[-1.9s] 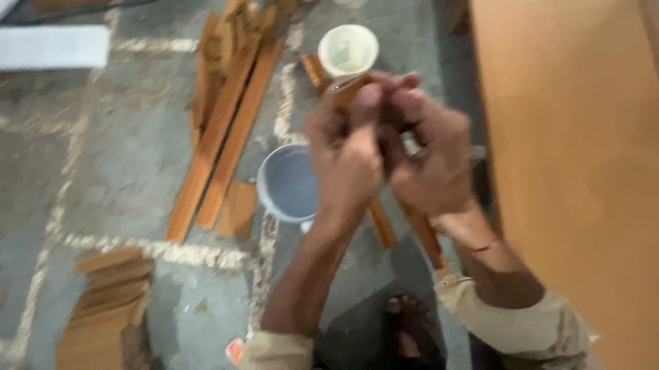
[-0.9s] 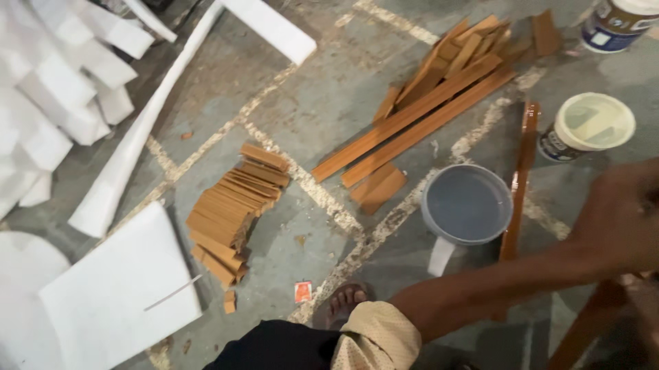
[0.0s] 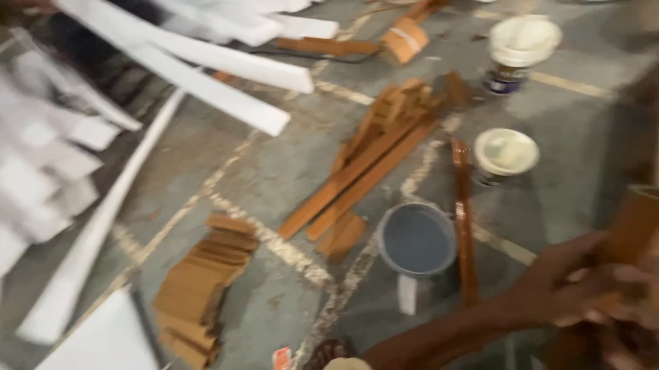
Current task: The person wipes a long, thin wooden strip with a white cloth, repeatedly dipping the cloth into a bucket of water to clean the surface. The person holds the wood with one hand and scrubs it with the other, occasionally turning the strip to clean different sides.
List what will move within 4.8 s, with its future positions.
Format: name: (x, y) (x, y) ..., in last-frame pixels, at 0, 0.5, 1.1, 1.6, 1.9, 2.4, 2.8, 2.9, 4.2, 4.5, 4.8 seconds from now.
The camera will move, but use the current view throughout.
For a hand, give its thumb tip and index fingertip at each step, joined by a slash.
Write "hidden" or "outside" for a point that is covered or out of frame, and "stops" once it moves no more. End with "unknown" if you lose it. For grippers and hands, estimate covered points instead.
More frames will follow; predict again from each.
long brown angled wooden strip: (623, 257) outside outside outside outside outside outside outside outside outside outside
left hand: (604, 271)/(609, 242) (572, 227)/(589, 231) (564, 205)/(582, 189) (573, 239)/(587, 244) (536, 182)/(554, 178) (555, 252)/(566, 263) (542, 242)/(562, 239) (552, 259)/(571, 258) (548, 263)/(559, 274) (558, 291)/(569, 296) (551, 290)/(543, 277)
right hand: (569, 299)/(575, 272) (550, 306)/(565, 293) (544, 320)/(557, 306) (540, 313)/(545, 304) (533, 326)/(548, 308) (540, 322)/(547, 314) (553, 343)/(568, 334) (554, 340)/(569, 335) (540, 336)/(547, 333) (548, 339)/(563, 336) (535, 354)/(538, 353)

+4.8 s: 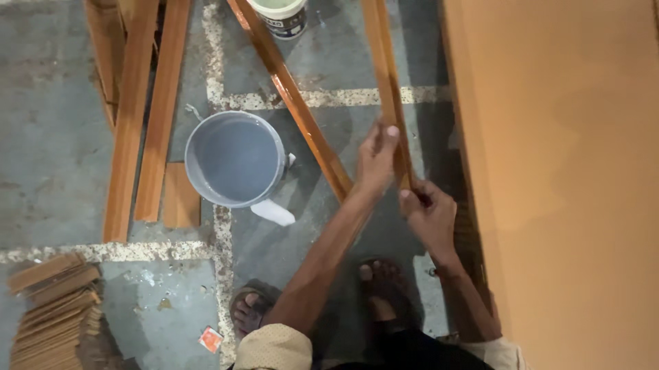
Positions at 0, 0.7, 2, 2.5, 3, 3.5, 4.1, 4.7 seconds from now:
long brown angled wooden strip: (389, 87) (427, 51) stops
long glossy brown angled wooden strip: (291, 98) (291, 98) (321, 129) (340, 317) hidden hidden hidden (409, 218)
left hand: (392, 127)/(385, 113) (357, 142)/(343, 119) (259, 116)/(297, 88) (197, 205)/(266, 93) (271, 285)/(300, 131) (285, 227)/(339, 218) (378, 175)/(396, 113) (369, 165)/(391, 167)
right hand: (406, 188)/(409, 184) (338, 184)/(345, 166) (424, 261)/(432, 229) (327, 267)/(380, 105) (334, 275)/(365, 163) (370, 222)/(375, 189) (407, 229)/(407, 144) (407, 189)/(402, 168)

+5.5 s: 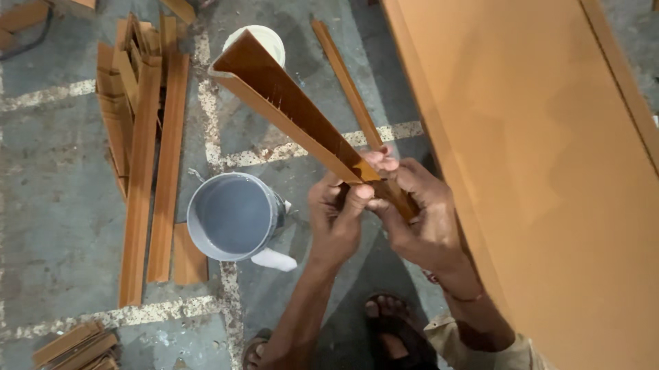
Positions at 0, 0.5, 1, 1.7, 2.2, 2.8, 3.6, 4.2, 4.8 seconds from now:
long glossy brown angled wooden strip: (335, 154) (315, 140) (313, 133) (304, 127) (313, 126) (298, 129) (304, 131) (323, 134) (314, 134)
left hand: (369, 184)/(377, 162) (349, 162)/(357, 157) (348, 180)/(358, 145) (347, 163)/(357, 157) (366, 185)/(374, 160) (334, 154)/(341, 139) (360, 172)/(367, 167) (374, 190)/(381, 159) (368, 177)/(375, 171)
right hand: (376, 198)/(371, 167) (365, 199)/(362, 166) (365, 209)/(369, 179) (363, 211)/(369, 173) (377, 207)/(380, 185) (367, 220)/(370, 186) (375, 194)/(376, 183) (379, 216)/(387, 192) (381, 210)/(383, 186)

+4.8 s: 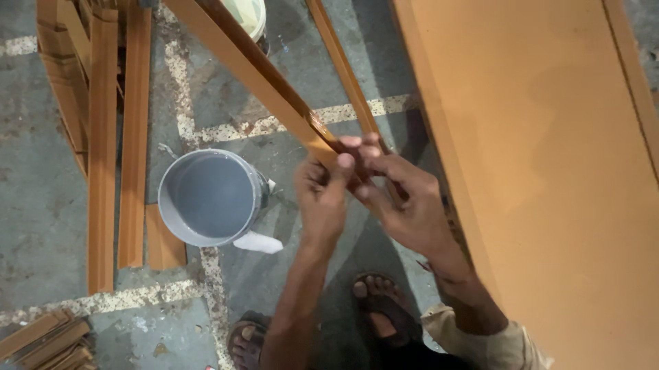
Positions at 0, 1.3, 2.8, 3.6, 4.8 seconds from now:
long glossy brown angled wooden strip: (280, 101) (290, 101) (311, 98) (343, 82) (356, 83)
left hand: (346, 152)/(354, 144) (367, 166)/(373, 158) (325, 140)/(331, 120) (350, 157)/(352, 127) (357, 155)/(358, 127)
right hand: (362, 189)/(365, 162) (372, 190)/(371, 175) (345, 227)/(361, 184) (353, 112)/(351, 98) (384, 122)/(378, 91)

